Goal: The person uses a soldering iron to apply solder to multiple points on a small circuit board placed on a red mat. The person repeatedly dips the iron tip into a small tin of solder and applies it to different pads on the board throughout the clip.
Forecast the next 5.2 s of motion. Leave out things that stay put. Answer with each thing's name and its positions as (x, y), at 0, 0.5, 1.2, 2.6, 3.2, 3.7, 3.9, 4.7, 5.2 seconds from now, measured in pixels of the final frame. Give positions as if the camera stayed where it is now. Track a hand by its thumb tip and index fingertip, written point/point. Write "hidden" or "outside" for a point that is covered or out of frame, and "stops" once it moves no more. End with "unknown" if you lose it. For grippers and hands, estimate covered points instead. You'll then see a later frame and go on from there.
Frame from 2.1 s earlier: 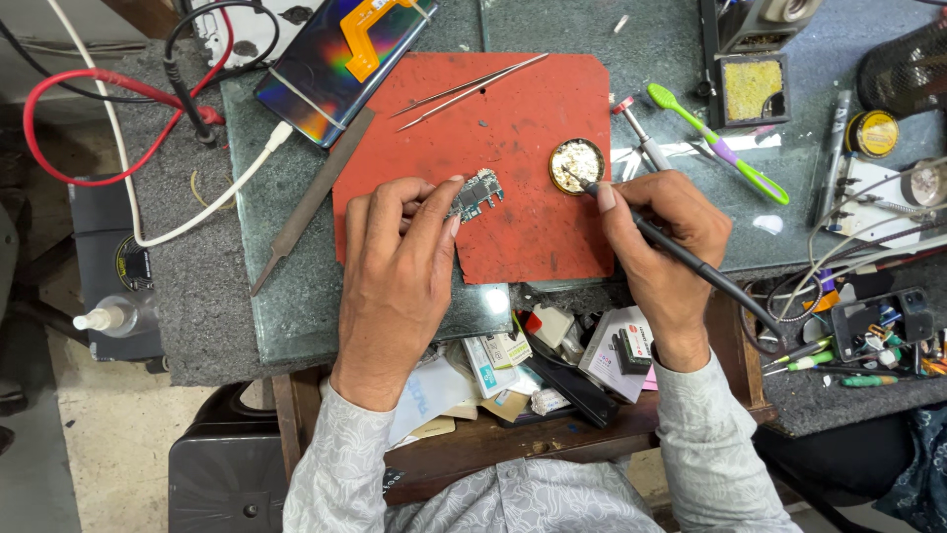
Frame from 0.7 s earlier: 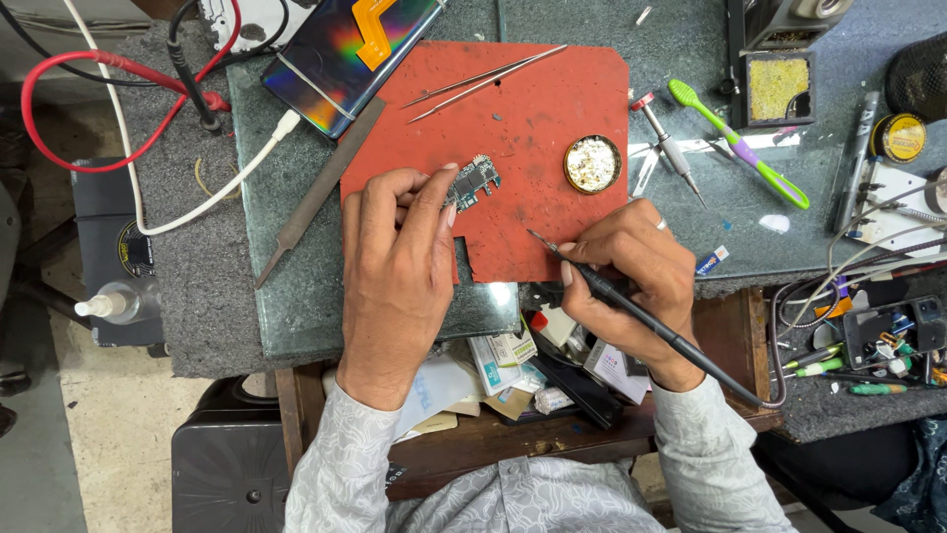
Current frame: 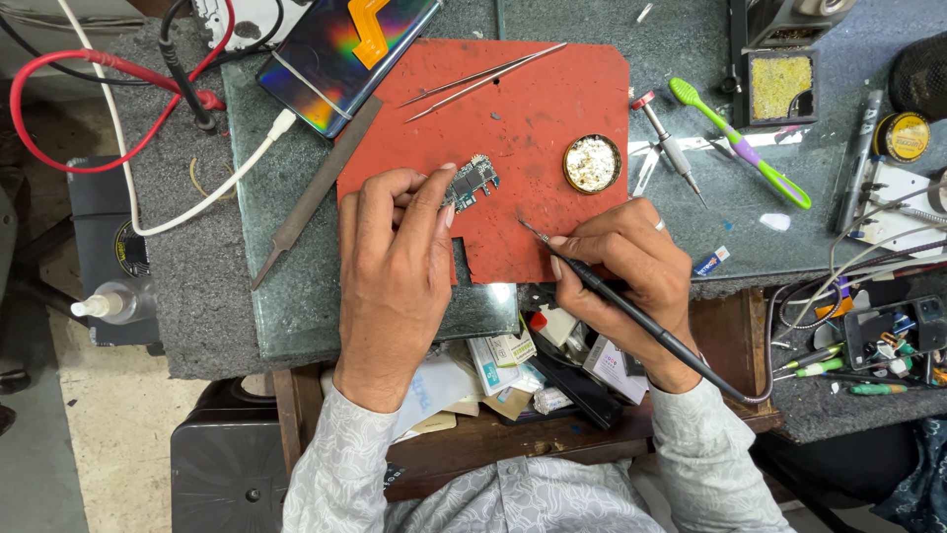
black soldering iron: (633, 312) (642, 277) (641, 278) (634, 300) stops
small circuit board: (469, 182) (470, 184) (476, 187) (486, 201) stops
left hand: (450, 214)/(450, 171) (453, 213)/(454, 170) (457, 219)/(461, 173) (484, 232)/(471, 189) stops
right hand: (559, 261)/(564, 253) (581, 208)/(596, 195) (582, 202)/(599, 194) (554, 239)/(568, 233) stops

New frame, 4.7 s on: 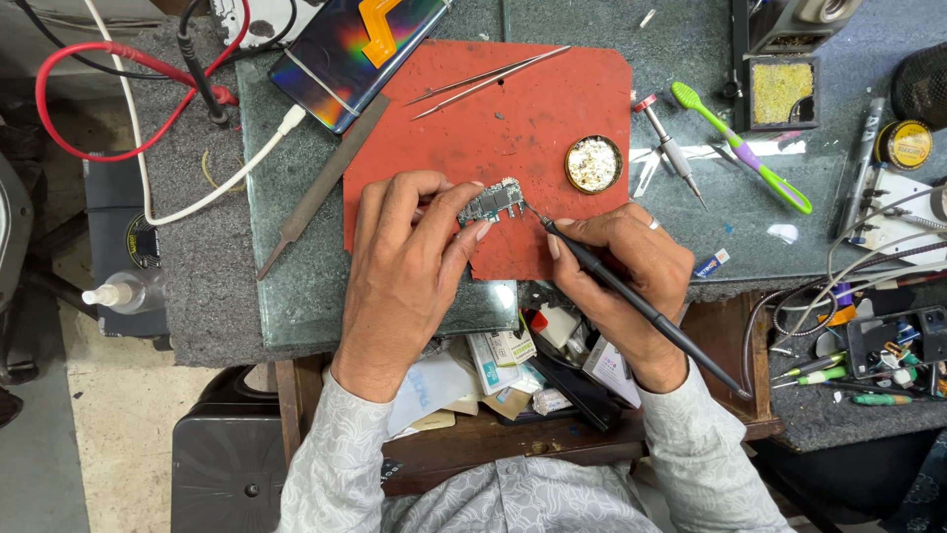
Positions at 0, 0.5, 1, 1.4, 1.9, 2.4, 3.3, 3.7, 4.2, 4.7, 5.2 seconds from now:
black soldering iron: (639, 303) (635, 302) (634, 301) (636, 300) (636, 299) (634, 294) (637, 291) (635, 291) (647, 278) (682, 269) (663, 295)
small circuit board: (491, 201) (492, 202) (492, 201) (493, 202) (495, 203) (495, 202) (500, 200) (500, 200) (484, 210) (486, 209) (489, 169)
left hand: (488, 233)/(475, 188) (488, 229)/(477, 186) (489, 231)/(477, 188) (488, 233)/(479, 188) (487, 230)/(479, 188) (489, 231)/(479, 186) (491, 230)/(482, 184) (491, 230)/(485, 182) (480, 213)/(473, 145) (498, 231)/(468, 174) (498, 192)/(496, 127)
right hand: (557, 238)/(570, 232) (557, 235)/(571, 229) (559, 237)/(569, 227) (560, 235)/(571, 228) (562, 238)/(570, 225) (562, 233)/(571, 223) (563, 234)/(572, 220) (565, 234)/(572, 221) (575, 232)/(584, 208) (575, 249)/(573, 240) (568, 248)/(566, 226)

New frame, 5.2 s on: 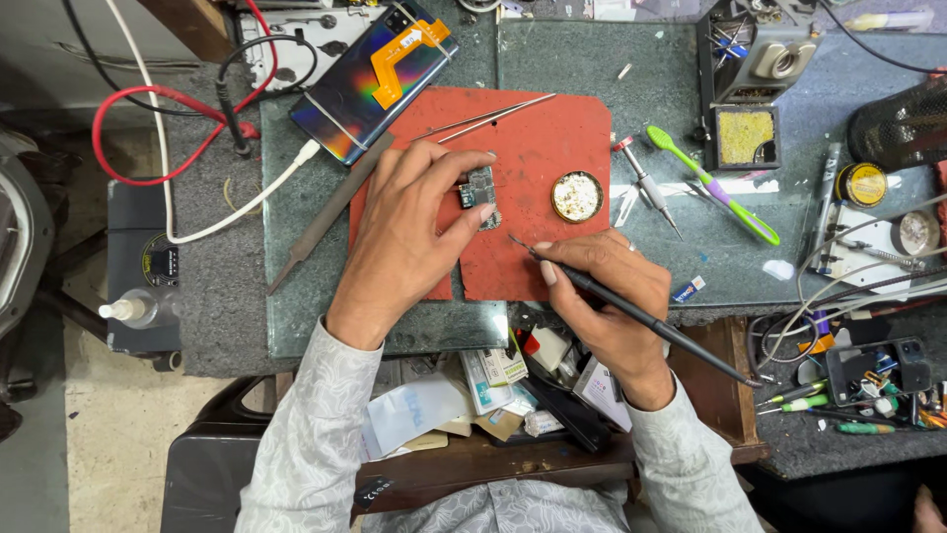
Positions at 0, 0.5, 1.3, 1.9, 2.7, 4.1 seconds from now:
black soldering iron: (633, 311) (618, 317) (589, 317) (580, 319) (573, 316) (572, 316)
right hand: (549, 268)/(547, 248) (539, 268)/(551, 260) (525, 265)/(530, 255) stops

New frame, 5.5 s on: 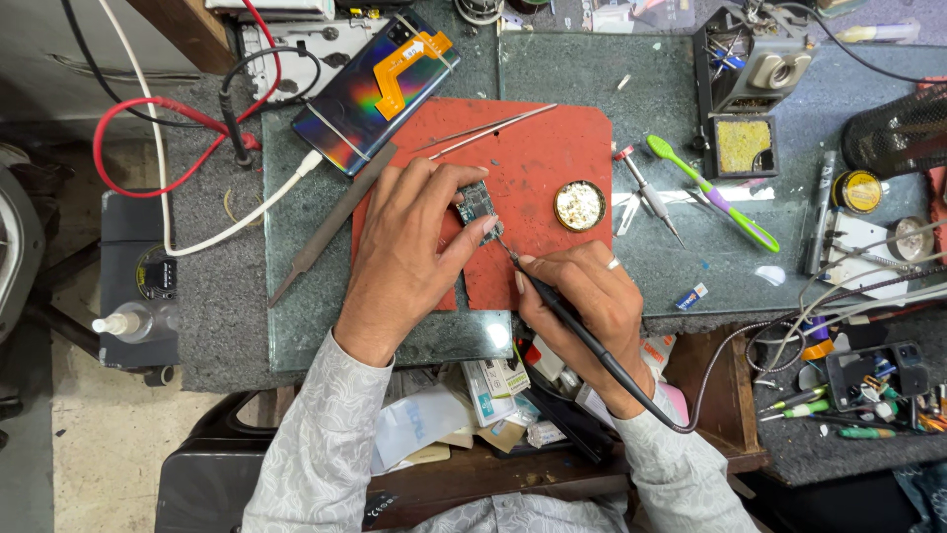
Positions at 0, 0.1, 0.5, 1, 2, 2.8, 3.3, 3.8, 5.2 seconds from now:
black soldering iron: (577, 329) (577, 328) (588, 333) (680, 300) (667, 303) (666, 311) (584, 329) stops
right hand: (525, 279)/(529, 266) (525, 280)/(529, 267) (529, 282)/(535, 271) (615, 235)/(625, 229) (598, 237)/(612, 231) (575, 252)/(574, 240) (530, 281)/(532, 269) (528, 278)/(529, 264) (525, 277)/(526, 263)

